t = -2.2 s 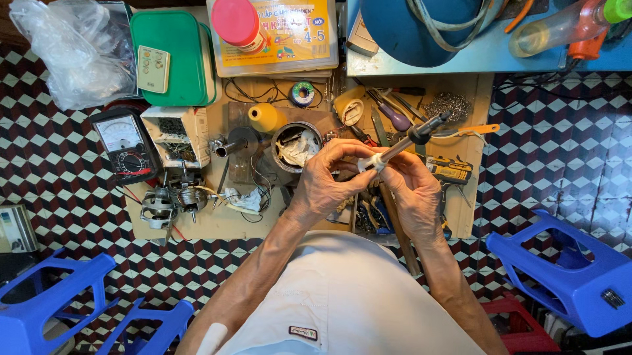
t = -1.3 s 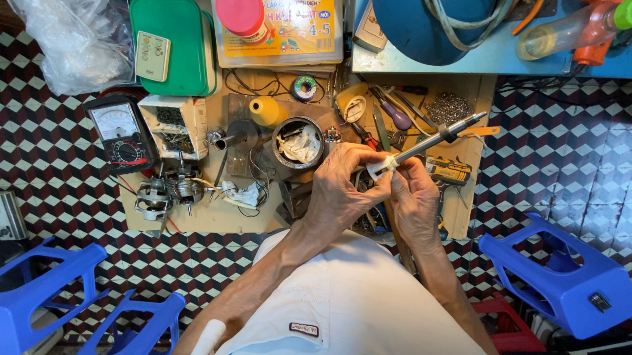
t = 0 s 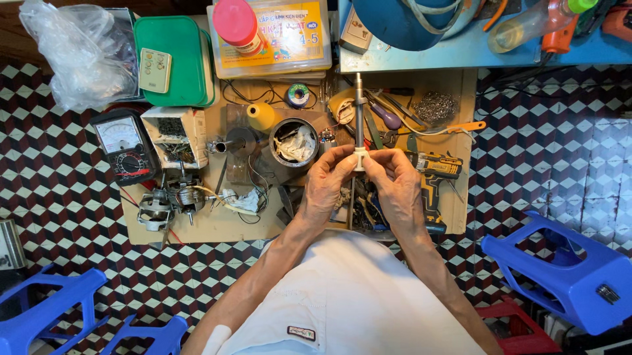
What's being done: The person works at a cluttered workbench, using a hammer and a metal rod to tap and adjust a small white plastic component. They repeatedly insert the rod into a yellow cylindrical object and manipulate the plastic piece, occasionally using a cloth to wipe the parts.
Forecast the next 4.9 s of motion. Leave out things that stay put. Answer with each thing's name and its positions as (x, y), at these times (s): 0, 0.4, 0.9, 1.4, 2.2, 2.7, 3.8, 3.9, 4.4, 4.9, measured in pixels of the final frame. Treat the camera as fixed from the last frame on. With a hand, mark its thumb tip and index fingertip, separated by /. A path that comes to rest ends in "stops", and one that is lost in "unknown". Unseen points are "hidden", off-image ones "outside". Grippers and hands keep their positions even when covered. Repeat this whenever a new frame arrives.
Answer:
metal rod with white plastic end: (359, 123) (353, 131) (350, 145) (340, 132) (342, 132) (334, 139) (350, 142) (349, 143) (337, 157) (350, 163)
small dark ring collar: (359, 101) (341, 113) (329, 130) hidden hidden hidden hidden hidden hidden hidden
left hand: (350, 157)/(357, 148) (325, 130)/(339, 132) (319, 118)/(332, 123) (341, 133)/(354, 136) (353, 144)/(362, 142) (346, 148)/(353, 135) (364, 152)/(368, 148) (358, 158)/(362, 151) (260, 156)/(255, 152) (286, 117)/(261, 98)
right hand: (367, 162)/(369, 157) (365, 167)/(376, 158) (358, 163)/(377, 147) (357, 164)/(369, 144) (358, 168)/(370, 148) (361, 171)/(380, 145) (374, 176)/(388, 151) (374, 180)/(382, 158) (368, 186)/(366, 172) (380, 198)/(378, 183)

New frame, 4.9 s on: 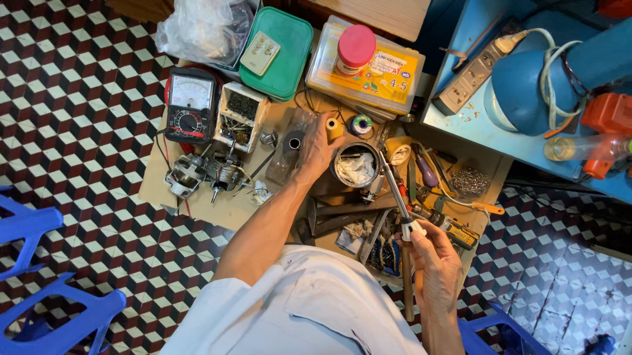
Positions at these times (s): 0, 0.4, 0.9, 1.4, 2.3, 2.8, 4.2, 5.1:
metal rod with white plastic end: (398, 195) (404, 196) (433, 193) (412, 179) (396, 155) (394, 158) (403, 163) (402, 167)
yellow tapered cylindrical housing: (334, 129) (334, 110) (356, 126) (357, 133) (359, 136) (365, 141) (366, 148) (368, 152)
left hand: (343, 137)/(331, 113) (347, 116)/(319, 87) (339, 100)/(358, 108) (341, 106)/(357, 114) (342, 110)/(364, 118) (349, 111)/(368, 119) (347, 127)/(372, 133) (350, 129)/(376, 138)
right hand: (418, 235)/(416, 222) (424, 239)/(423, 226) (452, 240)/(453, 224) (441, 216)/(443, 199) (385, 161)/(403, 146) (382, 165)/(403, 147) (389, 172)/(419, 148) (389, 179)/(418, 154)

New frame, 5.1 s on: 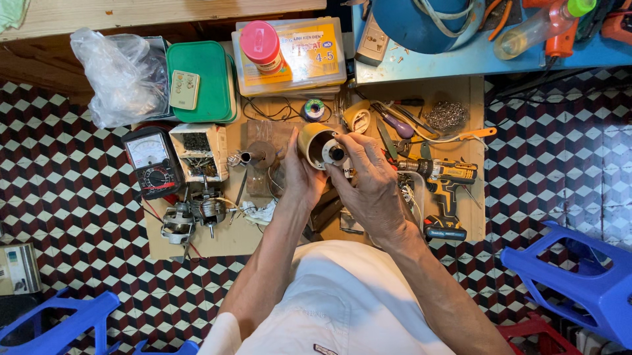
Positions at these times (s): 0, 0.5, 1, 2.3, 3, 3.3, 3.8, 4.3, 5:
yellow tapered cylindrical housing: (318, 144) (315, 149) (321, 147) (359, 154) (381, 164) (384, 166) (388, 170) (393, 131) (394, 118)
left hand: (291, 131)/(320, 127) (290, 135)/(317, 133) (292, 134)/(324, 131) (346, 151)/(322, 134) (390, 173)/(368, 145) (392, 173)/(371, 146) (398, 179)/(380, 148) (415, 138)/(404, 102) (415, 115)/(403, 87)
right hand: (328, 168)/(339, 134) (327, 172)/(336, 139) (325, 175)/(328, 142) (418, 154)/(392, 146) (412, 157)/(389, 152) (415, 159)/(390, 154) (408, 160)/(389, 153) (400, 119)/(379, 118) (403, 114)/(384, 113)

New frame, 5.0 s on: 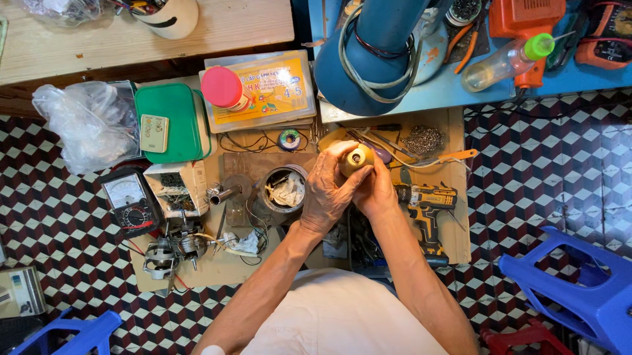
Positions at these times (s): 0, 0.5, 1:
left hand: (366, 169)/(351, 144) (363, 171)/(350, 143) (353, 165)/(351, 147)

